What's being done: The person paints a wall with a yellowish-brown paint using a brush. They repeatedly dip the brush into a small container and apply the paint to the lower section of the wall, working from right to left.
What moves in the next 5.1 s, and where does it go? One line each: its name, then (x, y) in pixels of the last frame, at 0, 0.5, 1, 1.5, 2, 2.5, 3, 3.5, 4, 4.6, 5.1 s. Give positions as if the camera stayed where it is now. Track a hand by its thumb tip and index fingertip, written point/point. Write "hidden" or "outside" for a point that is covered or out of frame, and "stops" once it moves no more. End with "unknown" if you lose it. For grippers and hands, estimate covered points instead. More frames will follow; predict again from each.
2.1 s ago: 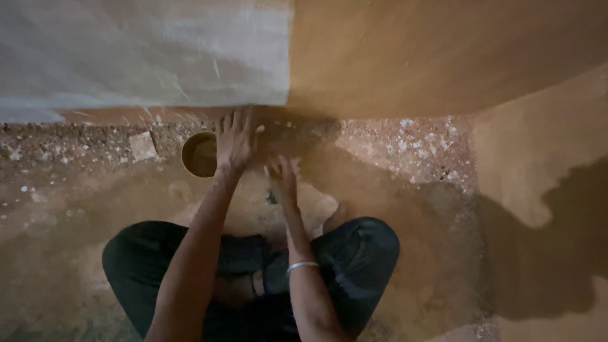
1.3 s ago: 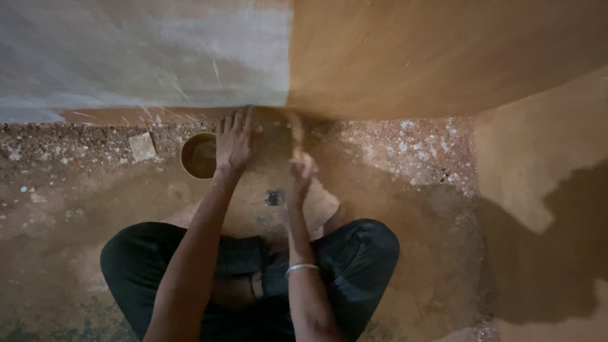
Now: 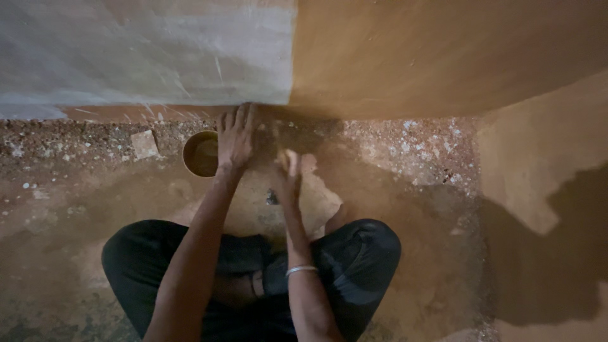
wide paintbrush coated in yellow-brown paint: (280, 143) (266, 148) (336, 148) (303, 143) (268, 156) (316, 138) (339, 142) (291, 145) (259, 154) (276, 148) (324, 138)
left hand: (261, 126)/(250, 102) (261, 127)/(251, 103) (259, 126)/(253, 103) (262, 126)/(252, 104) (263, 134)/(257, 108) (266, 134)/(262, 107) (266, 131)/(258, 104) (260, 131)/(255, 103) (253, 133)/(256, 102) (253, 137)/(254, 104) (258, 129)/(254, 104)
right hand: (277, 159)/(288, 151) (268, 163)/(275, 154) (312, 160)/(318, 160) (293, 160)/(299, 156) (273, 164)/(280, 154) (306, 155)/(317, 149) (317, 158)/(328, 155) (291, 162)/(298, 156) (263, 167)/(269, 159) (274, 164)/(283, 155) (308, 160)/(313, 158)

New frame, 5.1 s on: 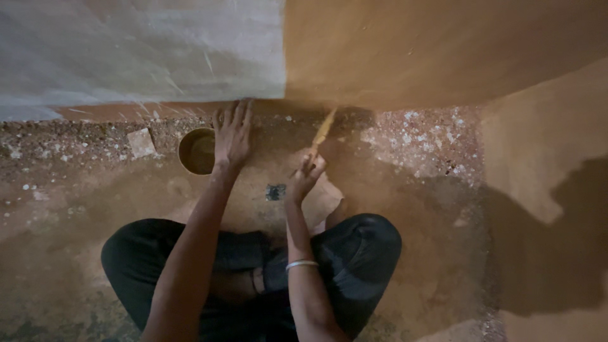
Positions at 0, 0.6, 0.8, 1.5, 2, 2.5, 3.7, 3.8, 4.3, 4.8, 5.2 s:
wide paintbrush coated in yellow-brown paint: (322, 133) (293, 139) (339, 141) (306, 135) (260, 151) (323, 136) (257, 153) (280, 143) (265, 147) (325, 135) (291, 142)
right hand: (305, 156)/(311, 153) (290, 154)/(303, 147) (311, 156)/(322, 155) (298, 155)/(305, 152) (260, 164)/(270, 155) (310, 157)/(315, 155) (262, 166)/(268, 157) (278, 160)/(286, 153) (268, 163)/(272, 159) (309, 154)/(312, 154) (286, 157)/(294, 154)

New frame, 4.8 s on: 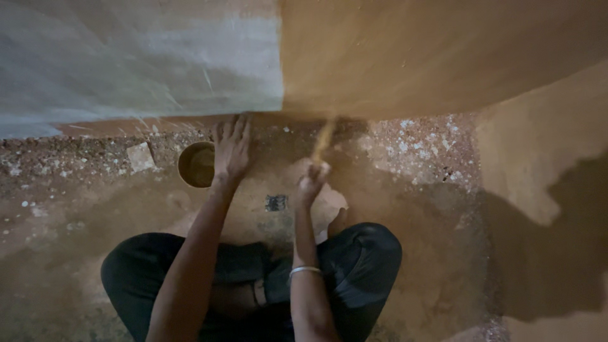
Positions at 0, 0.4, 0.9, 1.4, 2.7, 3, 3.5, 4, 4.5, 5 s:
wide paintbrush coated in yellow-brown paint: (322, 144) (289, 152) (258, 167) (299, 149) (306, 147) (271, 154) (257, 167) (290, 144) (231, 160) (180, 181)
left hand: (250, 141)/(246, 118) (251, 138)/(246, 117) (255, 138)/(247, 117) (248, 142)/(247, 115) (249, 140)/(248, 116) (247, 144)/(248, 115) (253, 147)/(254, 117) (248, 139)/(247, 115) (140, 155)/(140, 151) (171, 162)/(168, 156)
right hand: (306, 164)/(309, 163) (284, 167)/(292, 164) (259, 176)/(267, 166) (295, 165)/(298, 165) (300, 168)/(310, 162) (273, 174)/(284, 160) (264, 176)/(273, 167) (283, 166)/(289, 163) (252, 182)/(256, 167) (206, 180)/(205, 179)

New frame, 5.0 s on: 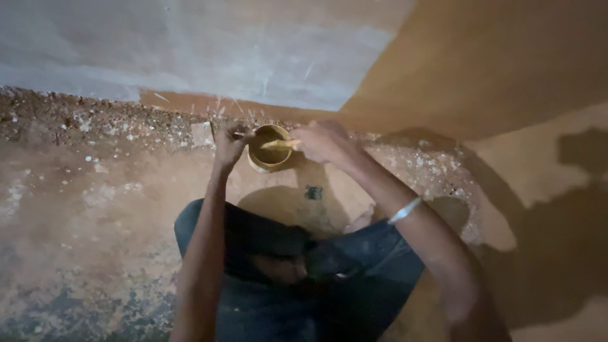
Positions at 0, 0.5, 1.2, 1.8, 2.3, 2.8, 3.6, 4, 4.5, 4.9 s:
wide paintbrush coated in yellow-brown paint: (281, 144) (274, 138) (296, 156) (285, 144) (302, 150) (289, 145) (292, 149) (303, 155) (299, 144) (307, 152)
right hand: (305, 146)/(300, 147) (302, 138)/(281, 136) (326, 174)/(310, 160) (307, 140)/(312, 150) (328, 145)/(333, 157) (316, 155)/(311, 147) (324, 165)/(312, 156) (336, 178)/(325, 162) (321, 165)/(325, 151) (340, 178)/(338, 165)

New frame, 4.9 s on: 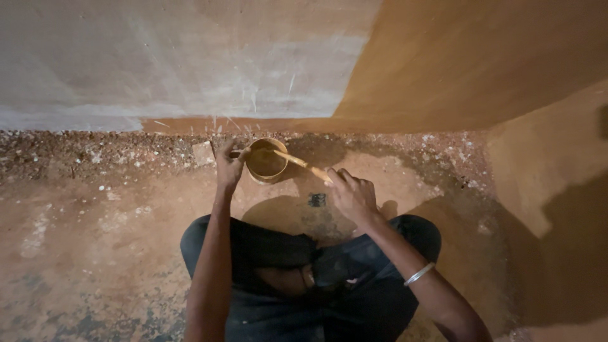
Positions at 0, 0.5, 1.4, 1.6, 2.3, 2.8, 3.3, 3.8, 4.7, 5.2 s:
wide paintbrush coated in yellow-brown paint: (297, 161) (291, 167) (352, 118) (366, 100) (360, 106) (337, 147) (360, 98) (354, 117) (361, 105) (332, 139)
left hand: (249, 149)/(245, 143) (248, 149)/(244, 138) (308, 142)/(311, 117) (309, 140)/(313, 114) (304, 142)/(314, 115) (310, 139)/(314, 111) (302, 142)/(313, 115) stops
right hand: (334, 184)/(330, 172) (321, 194)/(322, 180) (358, 139)/(349, 146) (375, 146)/(362, 144) (366, 142)/(356, 141) (342, 155)/(337, 163) (363, 142)/(353, 141) (360, 143)/(350, 148) (363, 150)/(353, 146) (336, 154)/(332, 161)

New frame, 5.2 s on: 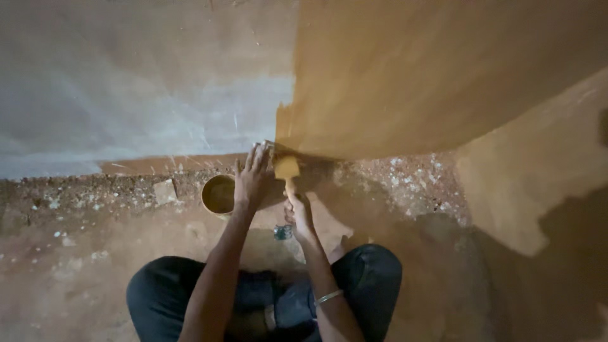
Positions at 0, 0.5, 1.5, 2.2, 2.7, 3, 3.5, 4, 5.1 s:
wide paintbrush coated in yellow-brown paint: (287, 171) (289, 170) (287, 162) (290, 160) (287, 178) (296, 154) (286, 182) (295, 157) (298, 147)
right hand: (292, 187)/(289, 193) (290, 189)/(286, 194) (293, 187)/(287, 190) (294, 187)/(289, 189) (289, 193)/(288, 199) (301, 184)/(295, 184) (291, 195)/(282, 202) (298, 186)/(292, 190) (304, 183)/(296, 184)

